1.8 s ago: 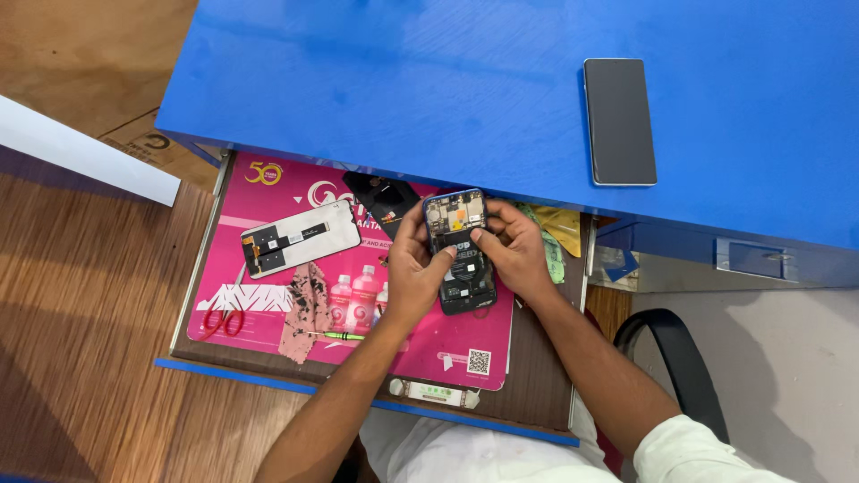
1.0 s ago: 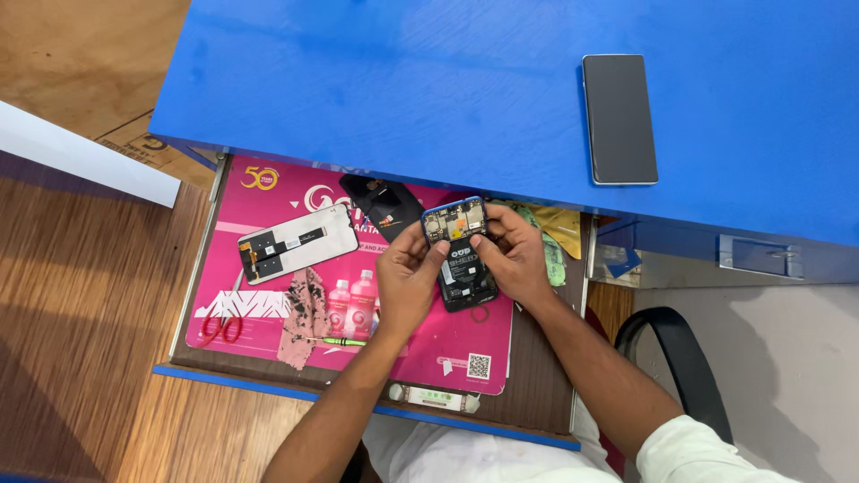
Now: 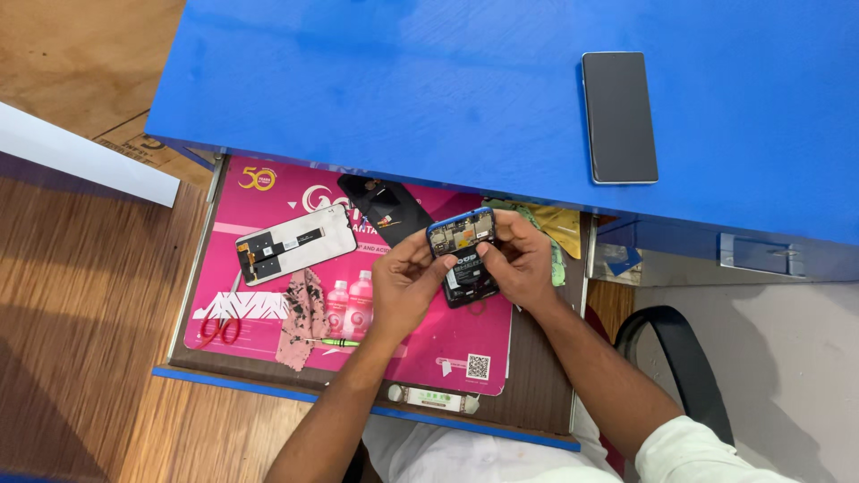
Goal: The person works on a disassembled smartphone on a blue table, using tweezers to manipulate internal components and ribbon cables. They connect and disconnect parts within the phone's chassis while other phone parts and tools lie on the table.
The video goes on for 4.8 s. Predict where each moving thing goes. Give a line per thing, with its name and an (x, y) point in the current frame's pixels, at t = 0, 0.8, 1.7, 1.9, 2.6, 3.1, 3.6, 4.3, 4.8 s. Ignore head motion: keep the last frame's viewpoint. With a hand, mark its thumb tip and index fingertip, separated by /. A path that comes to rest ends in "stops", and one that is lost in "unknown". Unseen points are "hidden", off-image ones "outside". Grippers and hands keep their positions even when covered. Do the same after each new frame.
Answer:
opened blue smartphone chassis with exposed battery: (466, 259) (463, 262) (450, 272) stops
left hand: (452, 258)/(448, 226) (449, 258)/(449, 232) (444, 244)/(441, 234) (434, 239)/(434, 231) (444, 249)/(439, 241) (446, 250)/(442, 243) (444, 244)/(439, 237) (447, 250)/(441, 242) (448, 250)/(442, 244)
right hand: (481, 243)/(480, 217) (481, 249)/(479, 221) (463, 255)/(454, 221) (468, 250)/(458, 219) (469, 250)/(462, 233) (472, 246)/(463, 232) (471, 242)/(462, 228) (473, 243)/(472, 243) (473, 242)/(471, 242)

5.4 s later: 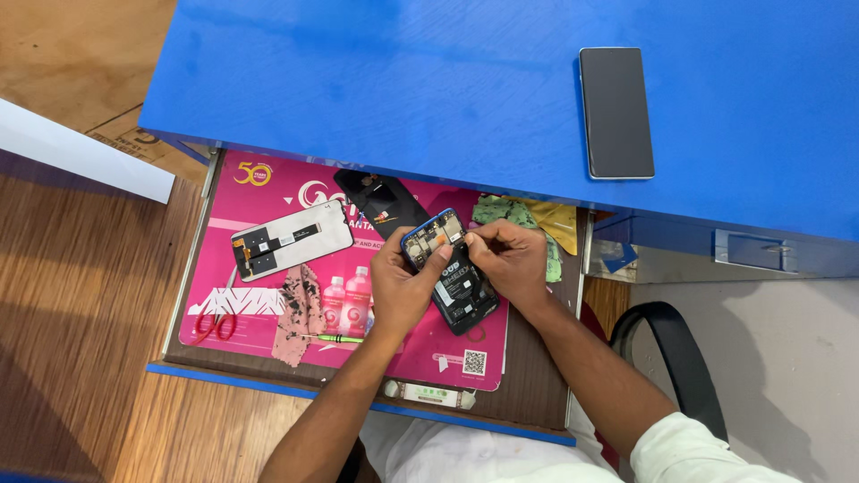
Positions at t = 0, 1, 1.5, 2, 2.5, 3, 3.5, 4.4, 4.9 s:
opened blue smartphone chassis with exposed battery: (450, 271) (449, 277) (448, 282) (455, 284) (454, 282) (456, 285) (478, 298) stops
left hand: (446, 246)/(439, 241) (440, 248)/(435, 242) (440, 248)/(434, 243) (447, 255)/(439, 251) (448, 263)/(438, 256) (453, 273)/(440, 265) (460, 273)/(465, 253) (457, 274)/(465, 261) (455, 273)/(462, 260)
right hand: (471, 238)/(468, 237) (470, 254)/(459, 234) (468, 249)/(468, 239) (467, 243)/(472, 232) (480, 257)/(483, 250) (482, 256)/(482, 251) (474, 267)/(472, 264) stops

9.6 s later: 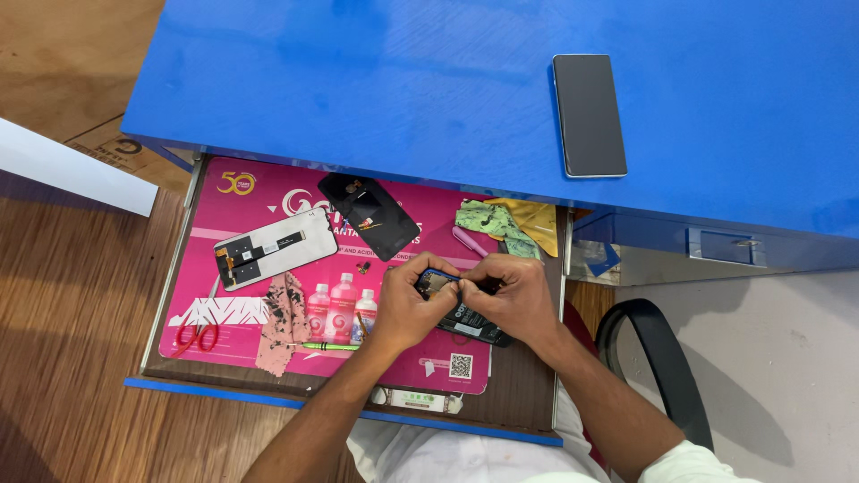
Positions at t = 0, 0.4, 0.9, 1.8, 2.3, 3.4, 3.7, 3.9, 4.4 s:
metal tweezers: hidden hidden hidden (175, 443) (175, 443) (493, 196) (477, 205) (492, 204) (528, 230)
left hand: (455, 285)/(452, 277) (454, 285)/(451, 279) (453, 287)/(452, 278) (448, 289)/(451, 275) (452, 274)/(453, 260) (456, 272)/(457, 256) (456, 274)/(456, 258) (456, 275)/(456, 258) (446, 273)/(448, 257)
right hand: (463, 284)/(466, 281) (462, 284)/(465, 279) (463, 284)/(466, 279) (464, 284)/(466, 279) (443, 301)/(447, 270) (487, 238)/(485, 235) (495, 234)/(481, 219) (491, 235)/(484, 222) (488, 254)/(496, 231)

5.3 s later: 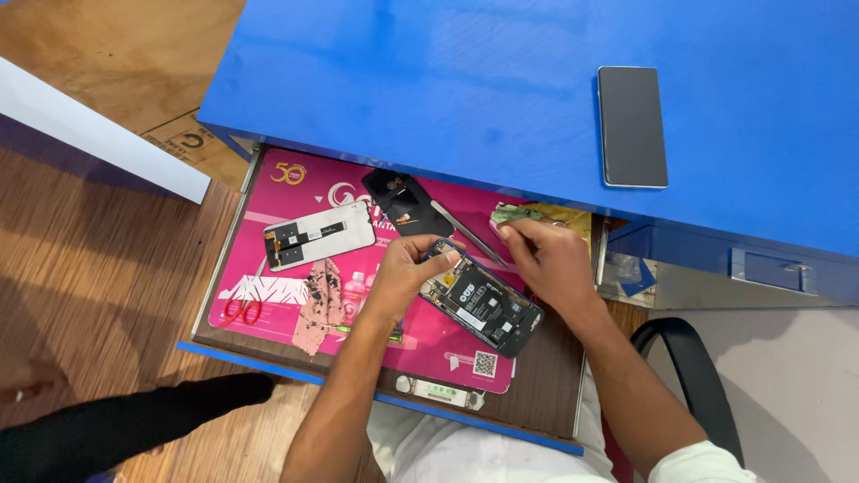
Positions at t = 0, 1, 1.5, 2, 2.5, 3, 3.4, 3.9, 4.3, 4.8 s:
opened blue smartphone chassis with exposed battery: (478, 297) (451, 276) (454, 277) (453, 284) stops
left hand: (454, 257)/(461, 250) (456, 246)/(460, 241) (461, 253)/(463, 244) (457, 267)/(457, 265) (460, 270)/(461, 266) (462, 269)/(463, 263) (464, 269)/(465, 263) stops
right hand: (501, 234)/(501, 230) (478, 256)/(480, 238) (481, 256)/(477, 243) (478, 269)/(477, 257) (478, 270)/(479, 259) (479, 269)/(478, 258) (480, 268)/(479, 259) (481, 269)/(477, 257) (482, 265)/(480, 255) (485, 266)/(488, 261)

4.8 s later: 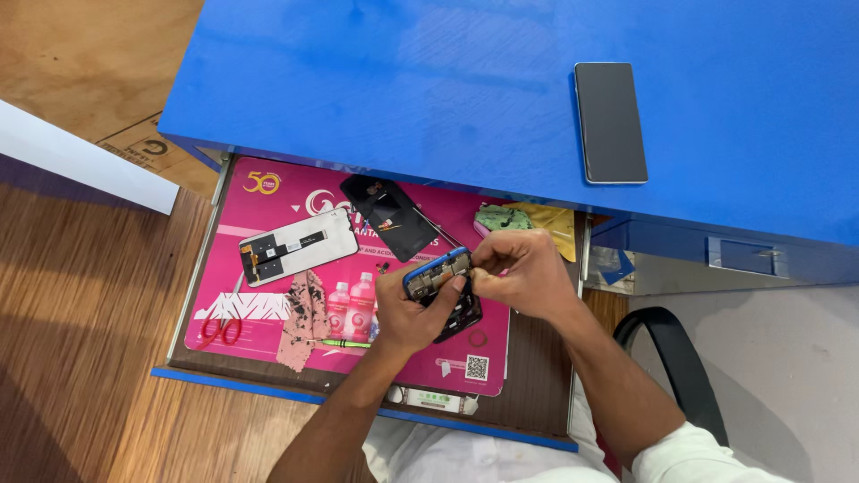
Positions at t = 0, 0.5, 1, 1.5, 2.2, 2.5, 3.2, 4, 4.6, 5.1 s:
left hand: (458, 279)/(455, 273) (453, 270)/(454, 260) (455, 269)/(455, 263) (449, 262)/(454, 257) (439, 262)/(449, 258) (413, 244)/(439, 258) (410, 246)/(438, 263) (411, 247)/(440, 267) (415, 249)/(444, 261) (425, 248)/(449, 268)
right hand: (474, 272)/(477, 267) (470, 264)/(467, 262) (470, 263)/(472, 261) (473, 253)/(466, 261) (471, 256)/(465, 259) (472, 256)/(466, 259) (471, 265)/(463, 261) (470, 262)/(461, 262) (469, 269)/(466, 265) (475, 277)/(470, 277)

